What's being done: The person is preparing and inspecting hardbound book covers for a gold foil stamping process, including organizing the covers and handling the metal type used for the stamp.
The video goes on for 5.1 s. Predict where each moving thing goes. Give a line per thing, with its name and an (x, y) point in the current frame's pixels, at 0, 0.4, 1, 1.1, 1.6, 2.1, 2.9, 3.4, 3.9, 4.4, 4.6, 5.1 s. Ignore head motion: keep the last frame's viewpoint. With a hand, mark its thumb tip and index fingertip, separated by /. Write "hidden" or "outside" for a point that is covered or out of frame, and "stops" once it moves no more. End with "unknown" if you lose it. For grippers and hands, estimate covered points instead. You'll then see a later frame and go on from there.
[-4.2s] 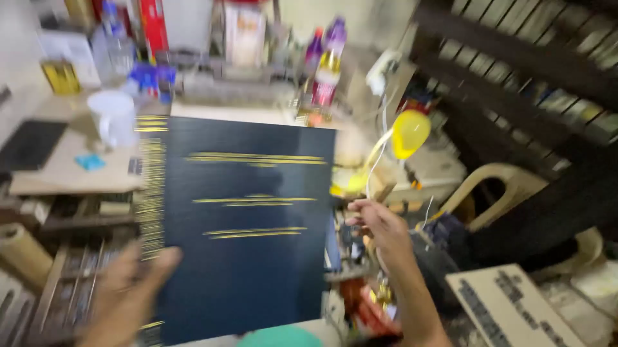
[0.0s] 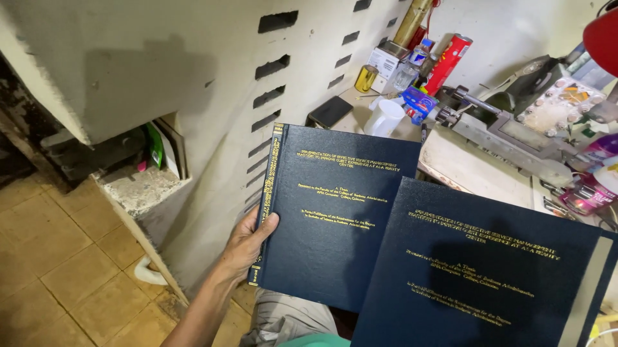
navy book cover with gold-lettered spine: (333, 217) (335, 215) (308, 216) (300, 211) (289, 211) (288, 210) (287, 211) (285, 210) (284, 208) (285, 208) (283, 206) (307, 254)
navy book cover with pale edge strip: hidden hidden (407, 261) (391, 250) (372, 243) (370, 243) (371, 245) (374, 243) (379, 242) (378, 241) (378, 240) (394, 314)
left hand: (276, 212)/(284, 205) (277, 210)/(285, 204) (286, 223)/(290, 206) (300, 232)/(295, 210) (311, 247)/(306, 216) (310, 247)/(306, 213) (309, 249)/(305, 214) (310, 252)/(306, 216) (310, 256)/(307, 223) (309, 253)/(305, 218) (307, 252)/(303, 217) (295, 257)/(294, 255)

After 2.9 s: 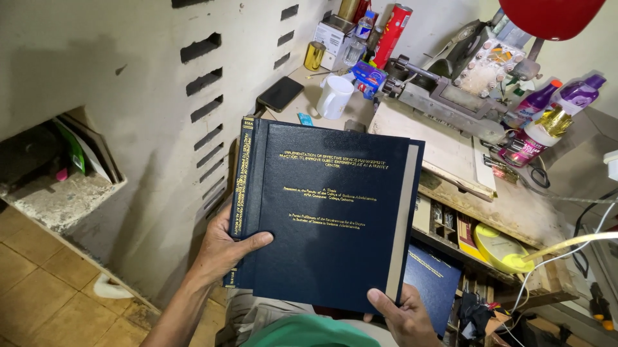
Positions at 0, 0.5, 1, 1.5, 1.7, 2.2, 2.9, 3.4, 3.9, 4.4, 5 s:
navy book cover with gold-lettered spine: (245, 200) (242, 199) (240, 198) (242, 197) (239, 196) (275, 240) (365, 293) (404, 280) (377, 270) (363, 264) (368, 258)
navy book cover with pale edge strip: (333, 222) (336, 220) (340, 217) (339, 217) (339, 216) (364, 284) (425, 278) (366, 244) hidden hidden hidden
left hand: (270, 235)/(262, 201) (269, 238)/(262, 203) (269, 242)/(263, 210) (268, 239)/(262, 205) (266, 239)/(259, 204) (259, 246)/(259, 244) (342, 258)/(343, 260) (379, 248)/(372, 229) (361, 249)/(351, 227) (354, 239)/(336, 221) (356, 240)/(351, 225)
right hand: (369, 290)/(382, 298) (371, 292)/(383, 287) (371, 290)/(381, 286) (372, 295)/(383, 290) (369, 293)/(380, 303) (419, 331)/(418, 333) (455, 304)/(443, 305) (444, 304)/(453, 298) (416, 287)/(430, 275) (410, 273)/(417, 262) (487, 324)/(488, 319)

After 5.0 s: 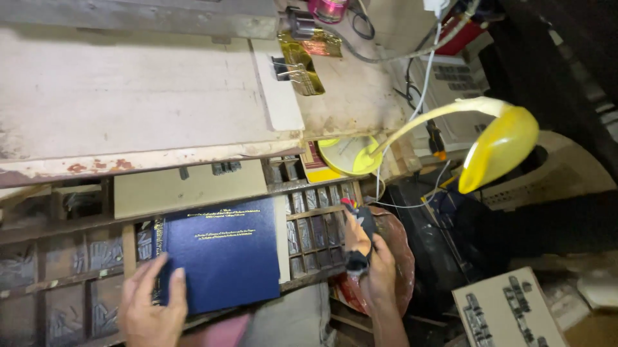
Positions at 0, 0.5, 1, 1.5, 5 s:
bundle of black, orange and red rags: (359, 239) (284, 290) (306, 314) (310, 339) hidden
left hand: (179, 272)/(163, 255) (287, 310)/(280, 297) outside outside outside
right hand: (361, 242)/(361, 230) (311, 288)/(303, 278) (333, 308)/(325, 292) (354, 307)/(299, 313) unknown

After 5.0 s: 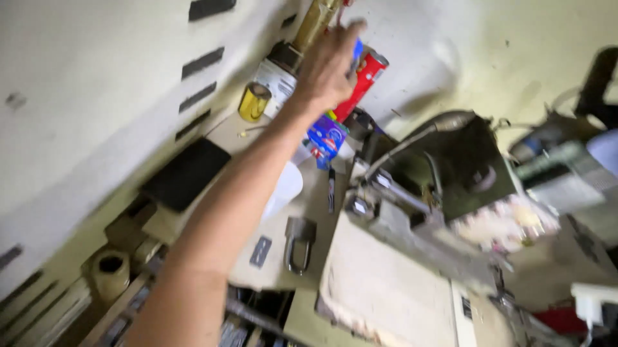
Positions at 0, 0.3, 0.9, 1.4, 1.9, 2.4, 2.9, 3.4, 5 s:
clear plastic bottle with blue label: (351, 64) (252, 267) outside outside outside outside outside outside outside
blue bottle cap: (357, 46) (286, 196) outside outside outside outside stops
left hand: (347, 66)/(361, 27) (302, 231)/(264, 143) outside outside outside outside outside outside outside

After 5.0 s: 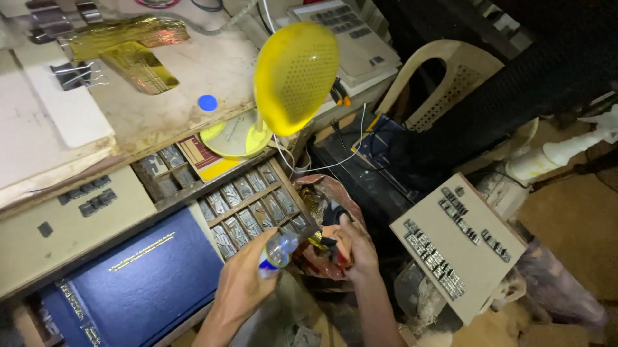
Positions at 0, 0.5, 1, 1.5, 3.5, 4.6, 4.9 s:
bundle of black, orange and red rags: (336, 236) (329, 227) (271, 200) (230, 159) hidden hidden hidden
clear plastic bottle with blue label: (272, 257) (196, 324) (163, 342) outside hidden outside outside
blue bottle cap: (208, 102) (208, 102) (208, 102) (205, 105) hidden (195, 195) (186, 106)
left hand: (275, 270)/(276, 229) (212, 333)/(196, 292) unknown
right hand: (343, 217)/(343, 228) (338, 215)/(340, 210) (246, 153)/(253, 141) (216, 125)/(213, 120) unknown

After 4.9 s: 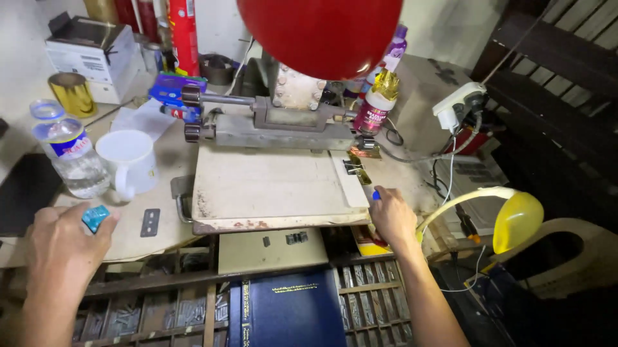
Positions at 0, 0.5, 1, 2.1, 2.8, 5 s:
bundle of black, orange and red rags: hidden (357, 335) outside outside (427, 344) hidden
clear plastic bottle with blue label: (73, 154) (73, 154) (73, 154) hidden hidden (54, 145)
small turquoise packet: (95, 218) (230, 301) outside outside outside hidden
left hand: (115, 222)/(92, 205) (238, 308)/(242, 293) outside outside outside/(388, 344) (93, 152)/(47, 138)
right hand: (376, 195)/(374, 194) (344, 293)/(355, 315) outside outside outside (407, 321)/(406, 303)

